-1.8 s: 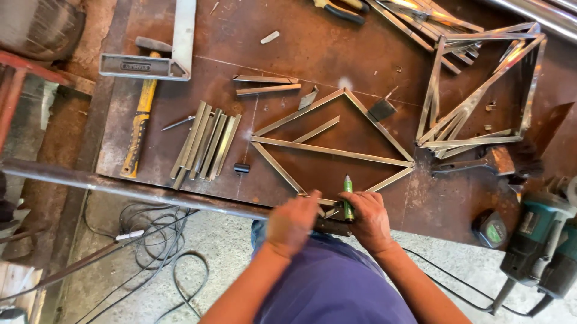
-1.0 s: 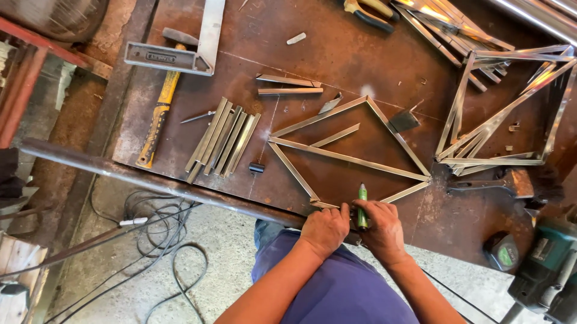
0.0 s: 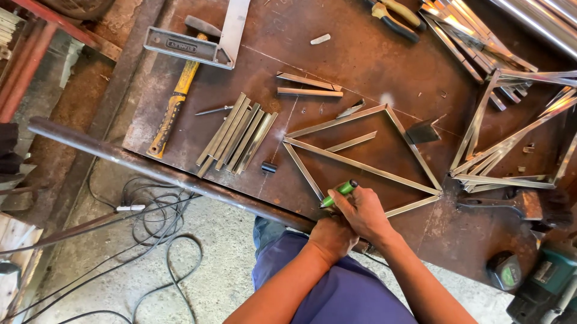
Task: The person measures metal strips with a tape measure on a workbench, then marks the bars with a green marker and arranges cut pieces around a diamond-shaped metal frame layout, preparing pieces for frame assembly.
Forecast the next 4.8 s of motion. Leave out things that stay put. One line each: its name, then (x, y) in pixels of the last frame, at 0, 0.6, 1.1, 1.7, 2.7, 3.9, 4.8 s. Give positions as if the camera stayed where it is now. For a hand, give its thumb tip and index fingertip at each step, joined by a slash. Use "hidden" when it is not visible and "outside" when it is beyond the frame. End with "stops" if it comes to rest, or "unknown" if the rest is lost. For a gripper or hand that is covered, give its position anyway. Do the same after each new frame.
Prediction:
green marker: (338, 193) (396, 211) (396, 232) (393, 230) (393, 228) (364, 210) (281, 97)
short metal bar: (338, 213) (345, 215) (333, 211) (333, 211) (332, 211) (341, 210) (311, 81)
small angle-cut metal strip: hidden hidden hidden hidden hidden (246, 216) (209, 232)
left hand: (349, 229)/(346, 232) (346, 225)/(349, 209) (336, 219)/(344, 204) (344, 217)/(345, 204) (341, 217)/(345, 205) (244, 222)/(239, 216) (205, 240)/(198, 236)
right hand: (333, 196)/(333, 196) (388, 215)/(390, 205) (390, 234)/(392, 226) (384, 229)/(388, 224) (384, 229)/(387, 220) (355, 225)/(358, 204) (291, 120)/(274, 92)

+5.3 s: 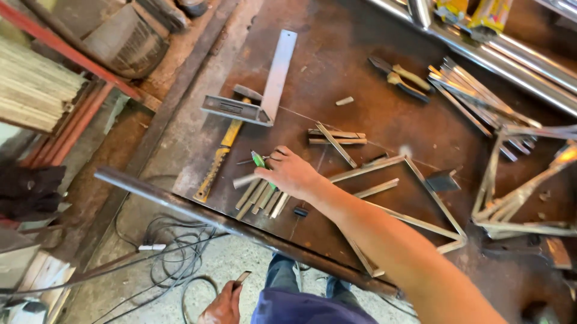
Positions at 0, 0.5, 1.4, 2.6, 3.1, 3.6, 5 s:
green marker: (261, 166) (432, 269) (415, 272) (411, 268) (403, 244) (371, 241) (435, 285)
short metal bar: (252, 178) (407, 257) (391, 264) (374, 258) (371, 258) hidden (392, 262)
small angle-cut metal strip: (242, 279) (329, 257) hidden hidden hidden hidden hidden
left hand: (239, 289)/(236, 284) (323, 264)/(319, 254) (399, 266)/(394, 266) (391, 267)/(386, 261) (391, 272)/(389, 271) (394, 272)/(390, 278) (371, 262)/(368, 256)
right hand: (267, 176)/(259, 170) (419, 284)/(426, 264) (407, 284)/(407, 264) (408, 282)/(405, 262) (398, 247)/(393, 240) (363, 245)/(363, 246) (423, 282)/(428, 275)

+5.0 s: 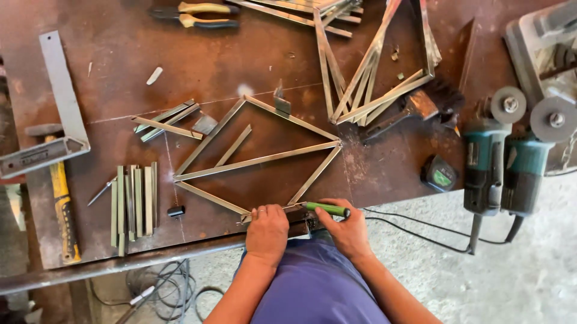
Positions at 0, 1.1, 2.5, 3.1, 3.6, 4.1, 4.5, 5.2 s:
green marker: (326, 209) (322, 210) (358, 204) (360, 202) (360, 203) (334, 198) (304, 198) (298, 200)
short metal bar: (274, 212) (272, 212) (166, 109) stops
short metal bar: hidden hidden hidden hidden (181, 177) (170, 189) stops
left hand: (276, 215)/(273, 210) (275, 214)/(273, 208) (171, 201)/(173, 203) (164, 196)/(157, 200) (169, 197)/(171, 199) (284, 207)/(281, 203) (295, 206)/(286, 199) (293, 206)/(286, 199)
right hand: (314, 213)/(319, 203) (312, 212)/(318, 204) (349, 206)/(352, 197) (352, 205)/(353, 196) (352, 207)/(352, 199) (329, 216)/(320, 191) (308, 217)/(295, 199) (303, 219)/(289, 200)

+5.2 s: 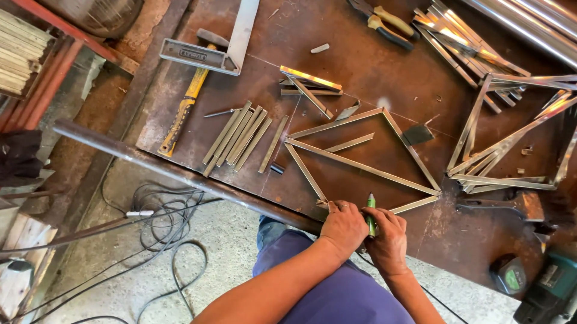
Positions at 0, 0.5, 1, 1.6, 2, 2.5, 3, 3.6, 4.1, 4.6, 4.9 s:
green marker: (371, 215) (373, 217) (397, 213) (335, 191) (332, 193) (389, 203) (396, 234) (390, 232) (408, 234) (427, 243) (438, 249)
short metal bar: (339, 209) (340, 210) (346, 215) (342, 214) (339, 214) (335, 214) (330, 214) (328, 213) (330, 212) (309, 100) (292, 110)
short metal bar: (273, 144) (273, 144) (273, 144) (273, 144) (273, 144) (273, 144) (273, 144) (273, 144) (273, 144) (273, 144) (285, 148)
left hand: (355, 218)/(351, 208) (356, 219)/(352, 209) (353, 223)/(348, 214) (360, 226)/(358, 225) (363, 226)/(359, 227) (347, 223)/(345, 215) (336, 216)/(334, 213) (338, 215)/(335, 209) (334, 214)/(331, 211) (293, 107)/(292, 107) (278, 143)/(273, 144)
right hand: (364, 234)/(364, 210) (366, 235)/(365, 211) (386, 218)/(391, 203) (326, 198)/(328, 198) (326, 199)/(326, 200) (382, 208)/(386, 198) (391, 236)/(391, 229) (380, 232)/(384, 225) (402, 235)/(404, 228) (424, 243)/(423, 236) (434, 248)/(433, 241)

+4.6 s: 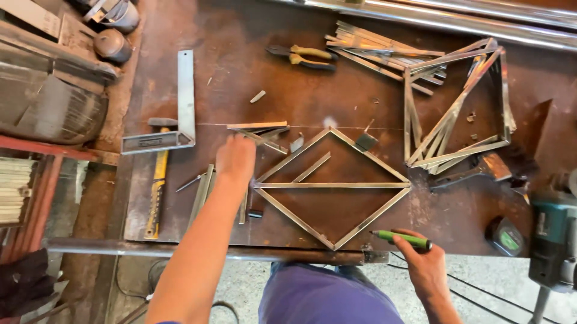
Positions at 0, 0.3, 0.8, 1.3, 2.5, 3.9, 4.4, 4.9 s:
green marker: (401, 238) (413, 242) (431, 235) (349, 234) (348, 234) (308, 222) stops
short metal bar: (261, 137) (244, 156) stops
short metal bar: (243, 203) (247, 190) (271, 191) (319, 235) (321, 234) hidden hidden hidden
left hand: (245, 150)/(246, 150) (242, 186)/(238, 188) (263, 195)/(262, 197) (341, 238)/(334, 229) (341, 240)/(335, 232) (357, 241)/(350, 241) (362, 242)/(350, 239) (351, 248)/(346, 245)
right hand: (397, 240)/(397, 232) (408, 242)/(407, 235) (417, 240)/(420, 221) (347, 256)/(341, 232) (347, 253)/(340, 232) (303, 227)/(304, 223) (305, 230)/(302, 225) (304, 232)/(303, 227)

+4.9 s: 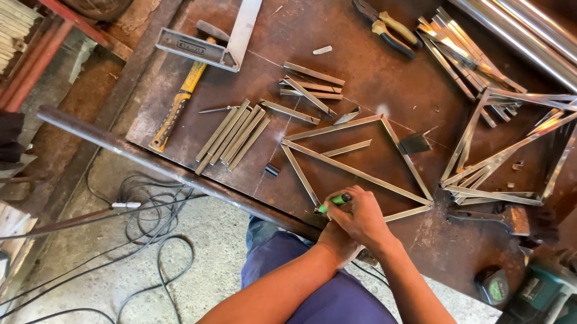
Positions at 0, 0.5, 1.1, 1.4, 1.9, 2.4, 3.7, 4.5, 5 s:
green marker: (334, 202) (397, 243) (388, 242) (387, 241) (387, 242) (386, 240) (429, 260) (445, 261) (382, 226)
short metal bar: hidden (332, 220) (331, 220) (331, 219) (331, 219) (330, 219) (298, 103) (290, 106) (290, 106)
short metal bar: (249, 143) (249, 143) (249, 143) (249, 143) (249, 143) (249, 143) hidden (260, 138) (345, 220)
small angle-cut metal strip: hidden hidden hidden hidden hidden hidden (282, 112) (267, 144) hidden
left hand: (356, 239)/(351, 234) (336, 225)/(333, 220) (332, 221)/(331, 217) (333, 221)/(332, 217) (332, 221)/(331, 217) (332, 222)/(331, 218) (268, 125)/(263, 128) (254, 163)/(249, 155) (344, 222)/(337, 214)
right hand: (330, 209)/(330, 204) (393, 244)/(394, 237) (384, 246)/(386, 239) (383, 244)/(385, 236) (383, 244)/(387, 238) (381, 242)/(385, 235) (426, 261)/(425, 255) (437, 263)/(441, 248) (370, 243)/(377, 218)

